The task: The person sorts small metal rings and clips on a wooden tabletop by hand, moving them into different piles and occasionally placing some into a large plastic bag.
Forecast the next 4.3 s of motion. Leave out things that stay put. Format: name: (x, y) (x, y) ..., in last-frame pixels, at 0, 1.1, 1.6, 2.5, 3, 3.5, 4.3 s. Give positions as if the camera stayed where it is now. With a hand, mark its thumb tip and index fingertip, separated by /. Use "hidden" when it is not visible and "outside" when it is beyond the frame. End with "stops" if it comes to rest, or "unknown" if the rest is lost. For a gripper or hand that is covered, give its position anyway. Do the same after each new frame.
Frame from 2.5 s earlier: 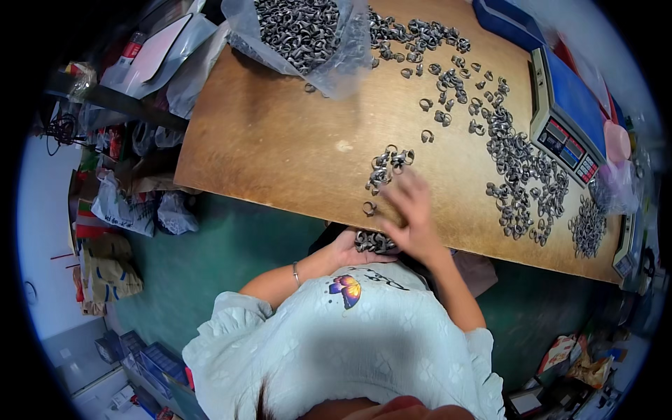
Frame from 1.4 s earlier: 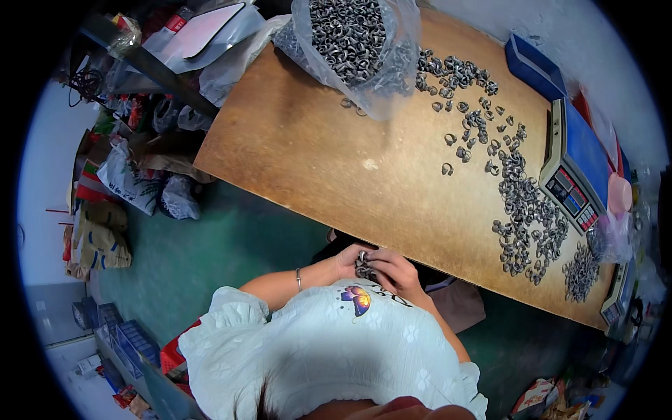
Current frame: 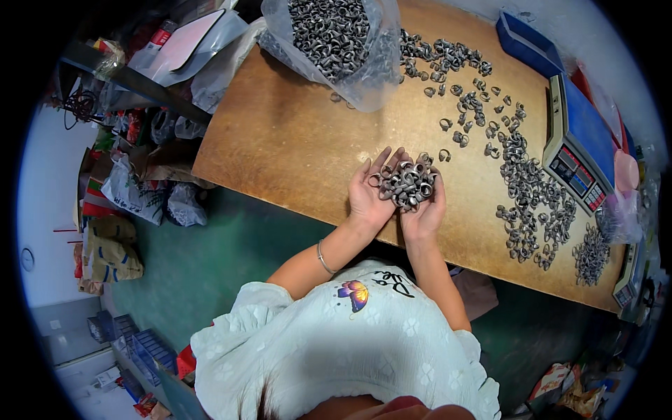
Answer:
bunch of silver metal rings: (410, 185) (429, 182) (429, 199) (423, 213) (379, 260) (350, 241) hidden
bunch of silver metal rings: (397, 186) (390, 177) (382, 175) stops
left hand: (369, 159)/(390, 149) (372, 166)/(373, 138) (369, 182)/(379, 170) (393, 232)/(414, 245) (387, 231)/(404, 243) (356, 221)/(375, 230) (362, 254)/(377, 258)
right hand: (438, 176)/(429, 165) (443, 198)/(445, 182) (436, 196)/(441, 179) (412, 237)/(417, 205) (385, 277)/(382, 263) (416, 223)/(414, 216) (392, 189)/(408, 153)

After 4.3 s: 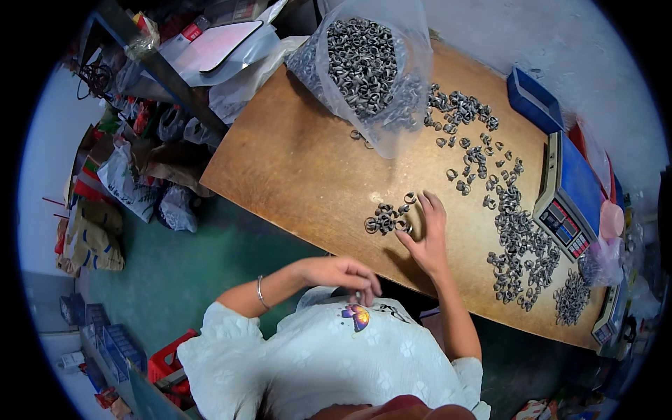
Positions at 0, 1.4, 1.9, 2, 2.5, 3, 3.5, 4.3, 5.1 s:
bunch of silver metal rings: (390, 217) (364, 103) hidden hidden hidden hidden hidden hidden hidden
bunch of silver metal rings: hidden hidden hidden (509, 273) (509, 273) (501, 263) (488, 252) (493, 268) (470, 247)
left hand: (366, 286)/(378, 291) (361, 84)/(370, 87) (370, 38)/(368, 27) (420, 103)/(432, 88) (477, 246)/(496, 226) (483, 256)/(501, 247) (440, 222)/(457, 211) (435, 190)/(440, 184) (462, 245)/(478, 237)
right hand: (398, 229)/(418, 198) (417, 254)/(417, 250) (420, 255)/(423, 246) (439, 257)/(442, 247) (486, 280)/(512, 278) (479, 277)/(516, 268) (486, 269)/(492, 261) (519, 263)/(521, 253) (462, 263)/(467, 251)

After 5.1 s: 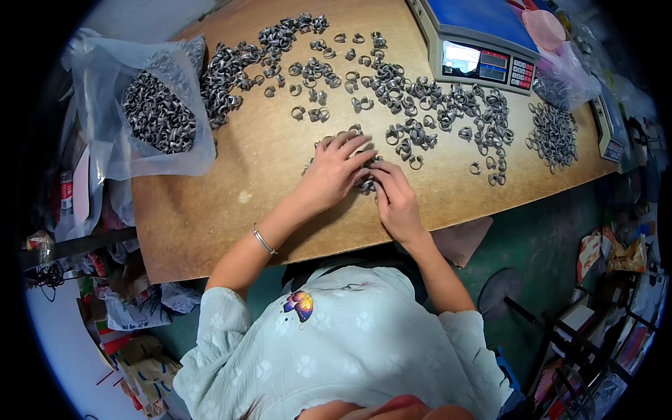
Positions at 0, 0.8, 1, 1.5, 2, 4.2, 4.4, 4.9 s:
bunch of silver metal rings: (362, 173) (380, 189) (381, 201) (345, 261) (321, 262) (201, 167) hidden hidden
bunch of silver metal rings: hidden (329, 185) (329, 185) (329, 185) (329, 185) (332, 179) (352, 185) (356, 187)
left hand: (362, 171)/(373, 151) (339, 253)/(350, 247) (352, 265)/(367, 259) (355, 234)/(376, 238) (323, 235)/(351, 224) (191, 147)/(196, 132) (107, 119)/(116, 103) (291, 209)/(295, 185)
right hand: (377, 188)/(370, 174) (379, 224)/(395, 166) (371, 224)/(373, 188) (354, 271)/(342, 262) (369, 223)/(366, 200) (320, 183)/(325, 150) (347, 183)/(352, 143) (349, 218)/(346, 168)

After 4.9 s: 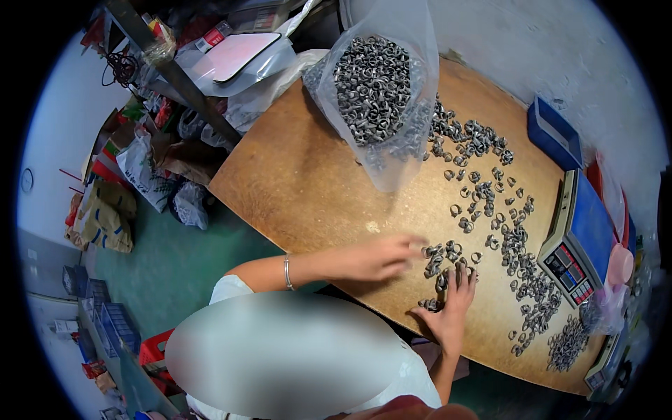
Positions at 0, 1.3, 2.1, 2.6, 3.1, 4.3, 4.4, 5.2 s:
bunch of silver metal rings: (443, 289) (445, 285) (445, 289) (427, 299) (380, 319) (381, 324) (380, 325) (377, 329)
large clear plastic bag of rings: (375, 92) (378, 91) (373, 130) stops
left hand: (407, 270)/(425, 259) (380, 96)/(372, 75) (415, 218)/(424, 203) (375, 315)/(385, 324) (374, 288)/(395, 303) (391, 315)/(399, 320) (388, 320)/(398, 320) (392, 316)/(396, 328)
right hand: (419, 304)/(449, 272) (427, 295)/(443, 276) (434, 294)/(448, 276) (414, 299)/(423, 283) (382, 325)/(389, 308) (479, 291)/(477, 285) (479, 294)/(479, 289) (478, 294)/(473, 282)

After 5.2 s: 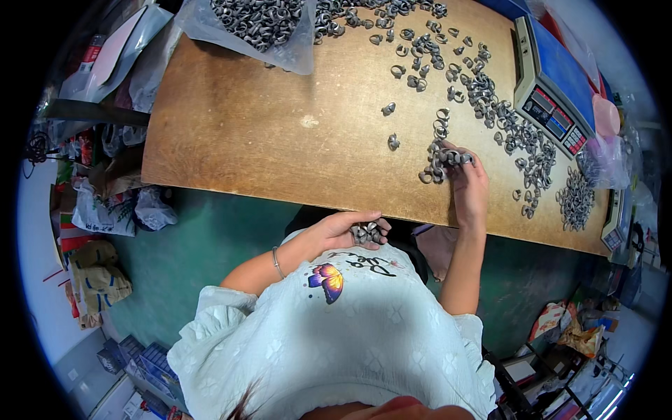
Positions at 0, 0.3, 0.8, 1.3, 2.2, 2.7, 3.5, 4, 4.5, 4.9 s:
bunch of silver metal rings: (366, 233) (366, 235) (379, 242) (369, 188) hidden hidden hidden hidden hidden hidden
bunch of silver metal rings: (436, 155) (436, 155) (436, 155) (439, 144) (429, 153) (393, 171) (262, 78) hidden hidden hidden
bunch of silver metal rings: hidden hidden hidden hidden hidden (519, 141) (519, 141) (519, 141) (514, 157) (472, 150)
large clear plastic bag of rings: (255, 25) (255, 25) (255, 25) (255, 25) (255, 25) (255, 25) (255, 25) outside outside outside
left hand: (375, 213)/(386, 225) (376, 222)/(393, 224) (388, 210)/(416, 226) (370, 166)/(382, 166) (406, 156)/(417, 118) (366, 211)/(386, 220) (266, 52)/(276, 50) (230, 5)/outside (515, 155)/(530, 144) (456, 136)/(476, 133)
right hand: (462, 158)/(451, 146) (483, 163)/(466, 146) (459, 185)/(442, 170) (409, 165)/(440, 115) (417, 163)/(433, 134) (380, 190)/(382, 172) (505, 190)/(531, 183) (469, 182)/(497, 168) (511, 178)/(527, 165) (483, 176)/(490, 161)

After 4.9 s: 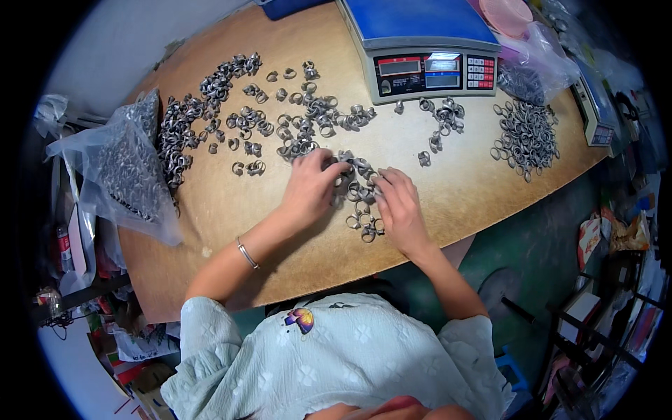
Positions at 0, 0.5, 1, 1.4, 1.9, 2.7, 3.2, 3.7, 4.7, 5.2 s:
bunch of silver metal rings: (357, 178) (351, 188) (311, 200) (300, 210) (292, 208) (308, 206) (325, 195) (325, 208) (307, 218) (298, 219)
left hand: (328, 181)/(344, 164) (345, 203)/(350, 170) (297, 220)/(301, 200) (288, 231)/(282, 213) (243, 203)/(239, 187) (273, 182)/(285, 159) (287, 216)/(302, 201) (288, 238)/(302, 215) (272, 258)/(279, 247) (314, 250)/(317, 221)
right hand: (379, 200)/(375, 181) (375, 191)/(373, 166) (411, 170)/(416, 152) (383, 190)/(382, 169) (371, 183)/(368, 168) (336, 143)/(331, 106) (357, 173)/(352, 155) (344, 204)/(334, 188) (323, 274)/(309, 238) (380, 182)/(379, 161)

